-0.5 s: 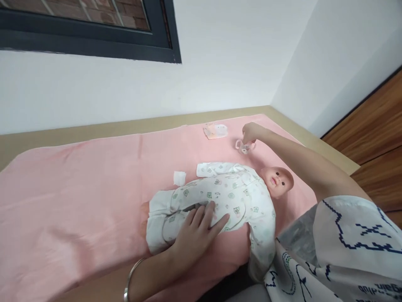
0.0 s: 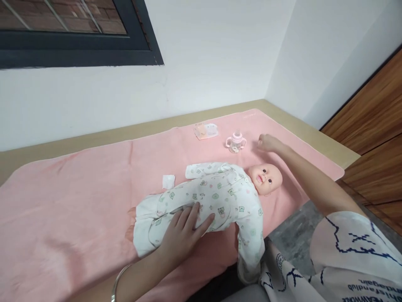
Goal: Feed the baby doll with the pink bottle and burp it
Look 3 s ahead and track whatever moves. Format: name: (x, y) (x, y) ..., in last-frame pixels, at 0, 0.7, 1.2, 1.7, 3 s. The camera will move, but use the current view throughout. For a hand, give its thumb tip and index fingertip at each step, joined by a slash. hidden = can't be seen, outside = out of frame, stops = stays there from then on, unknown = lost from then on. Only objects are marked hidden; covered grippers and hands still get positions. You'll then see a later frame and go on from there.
baby doll in white printed onesie: (212, 198) (215, 201) (216, 190) (210, 183) (209, 188)
left hand: (194, 222)/(212, 215) (198, 224)/(200, 197) (197, 217)/(202, 195) (202, 201)/(200, 188) (176, 158)/(172, 155)
right hand: (257, 148)/(259, 145) (277, 192)/(275, 192) (278, 167)/(256, 163) (266, 157)/(249, 160) (261, 154)/(251, 154)

